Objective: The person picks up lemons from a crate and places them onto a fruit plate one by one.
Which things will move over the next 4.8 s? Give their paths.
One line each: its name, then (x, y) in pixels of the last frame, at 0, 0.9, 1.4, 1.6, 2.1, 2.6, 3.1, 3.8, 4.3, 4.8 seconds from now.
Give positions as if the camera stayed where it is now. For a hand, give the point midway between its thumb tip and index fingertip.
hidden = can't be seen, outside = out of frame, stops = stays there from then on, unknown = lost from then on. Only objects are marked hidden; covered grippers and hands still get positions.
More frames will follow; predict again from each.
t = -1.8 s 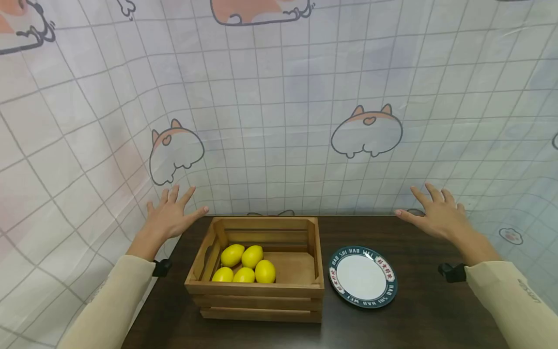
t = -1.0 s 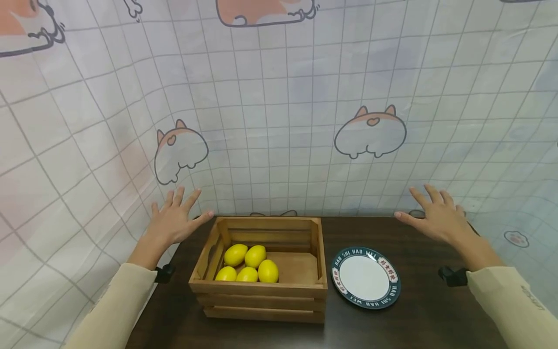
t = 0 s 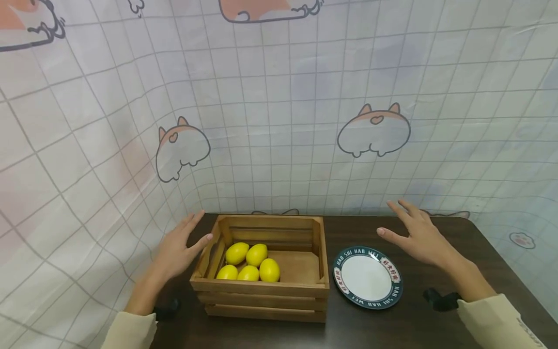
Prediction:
left hand: (210, 221) (210, 240) stops
right hand: (379, 214) (347, 213) (325, 207) (313, 204) (286, 207) (267, 211) (257, 221) (254, 236) (255, 243) (257, 251)

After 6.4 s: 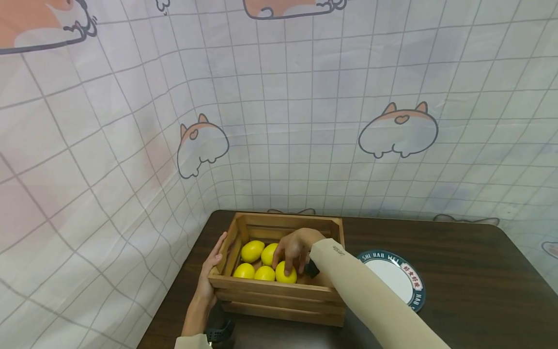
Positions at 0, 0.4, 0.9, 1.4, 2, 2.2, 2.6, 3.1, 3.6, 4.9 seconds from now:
yellow lemon: (286, 272) (287, 273) (288, 273) (287, 272) (282, 268) (281, 266) (277, 260) (276, 252) (277, 245) (300, 236)
right hand: (279, 267) (282, 269) (283, 269) (283, 268) (279, 262) (278, 259) (275, 253) (274, 245) (275, 240) (299, 230)

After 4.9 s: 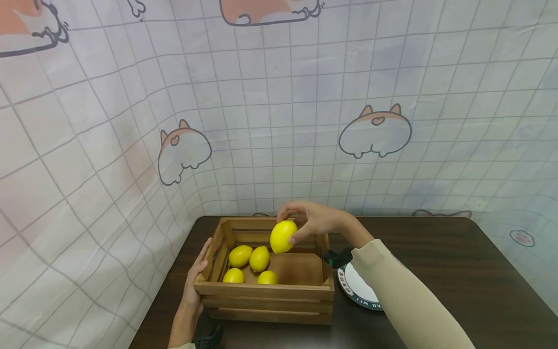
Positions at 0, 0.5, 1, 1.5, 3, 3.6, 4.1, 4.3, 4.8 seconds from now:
yellow lemon: (283, 237) (298, 236) (318, 234) (333, 235) (364, 253) (374, 256) (382, 259) (384, 260) (386, 259)
right hand: (283, 231) (298, 231) (318, 231) (333, 231) (362, 248) (371, 251) (378, 254) stops

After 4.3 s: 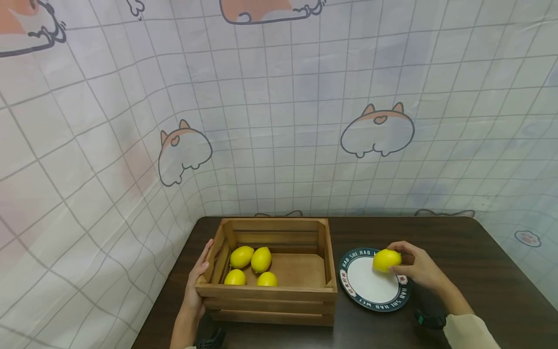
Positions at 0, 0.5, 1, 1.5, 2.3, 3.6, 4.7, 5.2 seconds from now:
yellow lemon: (387, 261) (390, 260) (389, 260) (386, 261) (355, 268) stops
right hand: (382, 255) (384, 254) (386, 255) (386, 254) (384, 255) (360, 229) (300, 213) (278, 207)

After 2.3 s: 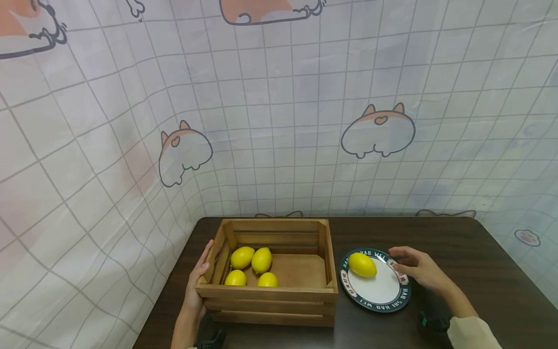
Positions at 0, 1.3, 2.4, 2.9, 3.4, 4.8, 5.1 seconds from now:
right hand: (384, 255) (360, 230) (301, 214) (278, 208) (262, 208) (249, 248) (251, 256)

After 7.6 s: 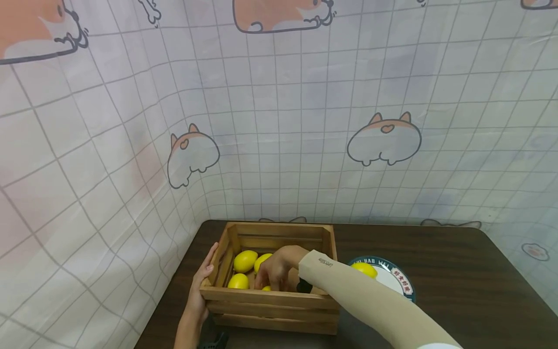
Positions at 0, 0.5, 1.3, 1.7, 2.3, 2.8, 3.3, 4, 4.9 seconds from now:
yellow lemon: (269, 289) (269, 289) (262, 280) (260, 269) (266, 250) (274, 243) (284, 244) (292, 245) (307, 245)
right hand: (267, 295) (267, 295) (260, 277) (259, 264) (265, 247) (273, 243) (282, 240) (290, 242) (304, 241)

